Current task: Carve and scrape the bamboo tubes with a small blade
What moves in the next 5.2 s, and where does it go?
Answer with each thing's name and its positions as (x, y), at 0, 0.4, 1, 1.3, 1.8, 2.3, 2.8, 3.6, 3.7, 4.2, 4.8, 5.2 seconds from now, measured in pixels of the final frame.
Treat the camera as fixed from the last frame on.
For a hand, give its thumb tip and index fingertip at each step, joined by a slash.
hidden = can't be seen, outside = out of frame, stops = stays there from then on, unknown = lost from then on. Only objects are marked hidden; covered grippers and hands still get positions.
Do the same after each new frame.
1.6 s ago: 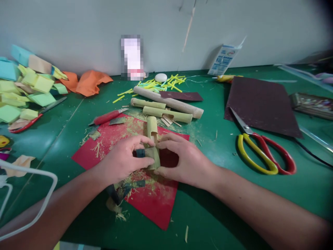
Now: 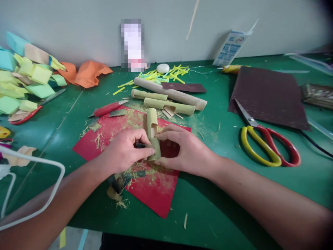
notched bamboo tube: (153, 134) (153, 133) (152, 132) (152, 132) (151, 134) (153, 132) (152, 132) (155, 128) (156, 128) (155, 130) stops
small dark scraping blade: (144, 145) (143, 138) (145, 135) (144, 133) (143, 146) (145, 134) (143, 141) (147, 144) (146, 138) (143, 134) (146, 139) (148, 139)
left hand: (154, 144)/(147, 145) (154, 143)/(147, 143) (154, 143)/(147, 144) (154, 142)/(146, 142) (155, 145)/(148, 145) (154, 143)/(148, 143) (155, 145)/(147, 145) (158, 148)/(149, 147) (157, 143)/(151, 144) (150, 135)/(147, 127) (153, 145)/(152, 136) (148, 139)/(157, 137)
right hand: (156, 159)/(155, 143) (156, 159)/(154, 143) (155, 160)/(153, 142) (155, 159)/(154, 141) (155, 158)/(155, 142) (155, 158)/(156, 142) (156, 158)/(156, 142) (160, 151)/(160, 140) (160, 151)/(160, 140) (158, 156)/(158, 139) stops

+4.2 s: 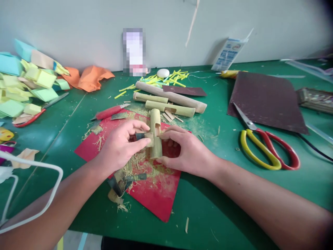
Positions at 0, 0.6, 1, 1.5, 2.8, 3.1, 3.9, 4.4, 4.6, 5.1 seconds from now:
notched bamboo tube: (156, 134) (156, 135) (157, 136) (158, 137) (157, 142) stops
small dark scraping blade: (144, 138) (147, 143) (149, 143) (148, 145) (147, 149) (153, 149) (155, 152) (158, 151) hidden hidden
left hand: (150, 139)/(147, 131) (153, 149)/(152, 140) (149, 142)/(157, 141) (152, 145)/(158, 141) (150, 148)/(157, 146) (149, 149)/(158, 147) (155, 154)/(163, 150) (156, 154)/(165, 152) (156, 162)/(166, 159) (157, 163)/(167, 163)
right hand: (158, 159)/(158, 143) (159, 160)/(158, 142) (160, 160)/(159, 143) (165, 161)/(156, 137) (166, 172)/(153, 130) (167, 175)/(153, 129) (166, 174)/(155, 127) (169, 175)/(154, 124) stops

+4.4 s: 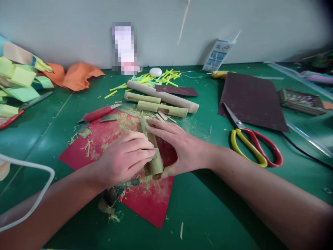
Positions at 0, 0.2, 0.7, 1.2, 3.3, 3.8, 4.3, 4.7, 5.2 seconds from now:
left hand: (149, 158)/(158, 155) (150, 166)/(160, 163) (150, 168)/(161, 168) (150, 165)/(159, 164) (148, 167)/(156, 166) unknown
right hand: (163, 179)/(147, 127) (163, 178)/(146, 128) (162, 178)/(145, 128) (162, 179)/(145, 128) (158, 179)/(140, 132) (157, 182)/(138, 132) (159, 180)/(137, 131) (158, 179)/(137, 135) (157, 180)/(136, 135)

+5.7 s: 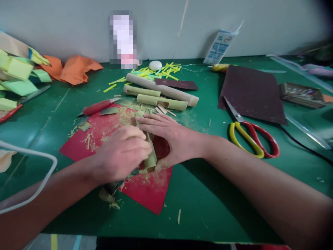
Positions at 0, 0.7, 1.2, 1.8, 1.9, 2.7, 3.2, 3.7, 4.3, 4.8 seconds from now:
notched bamboo tube: (147, 141) (145, 141) (146, 140) (147, 140) (146, 141) (140, 141) stops
left hand: (148, 161)/(153, 162) (147, 161)/(154, 162) (147, 160)/(154, 160) (148, 159)/(155, 160) (148, 160)/(155, 162) (138, 148)/(146, 148) (135, 154)/(143, 151) (136, 160)/(141, 161) (133, 161)/(141, 159) (132, 161)/(141, 161)
right hand: (155, 170)/(135, 128) (156, 170)/(136, 128) (156, 171)/(135, 128) (156, 170)/(135, 128) (155, 170)/(135, 128) (150, 172)/(131, 127) (145, 174)/(125, 129) (145, 174)/(126, 129) (146, 173)/(126, 129) (148, 171)/(126, 129)

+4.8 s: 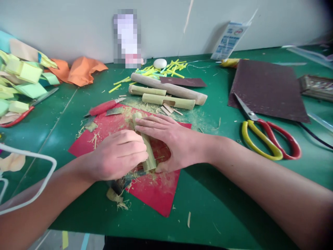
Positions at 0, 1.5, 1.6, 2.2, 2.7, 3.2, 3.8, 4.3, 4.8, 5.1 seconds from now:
left hand: (140, 161)/(149, 162) (144, 155)/(149, 155) (143, 156)/(149, 155) (141, 162)/(147, 163) (143, 160)/(146, 162) (144, 163)/(146, 166) stops

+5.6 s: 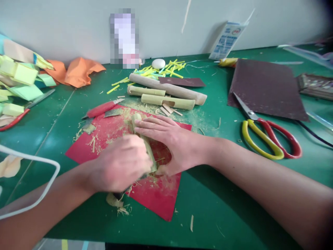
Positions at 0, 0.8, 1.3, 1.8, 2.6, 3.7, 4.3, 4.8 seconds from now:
small dark scraping blade: hidden hidden hidden hidden hidden (148, 161) (143, 140) hidden
left hand: (146, 161)/(150, 164) (148, 161)/(151, 165) (147, 163)/(152, 166) (150, 165)/(154, 167) (148, 162)/(154, 160) (152, 167)/(157, 167) (152, 165)/(158, 165) (149, 156)/(153, 158)

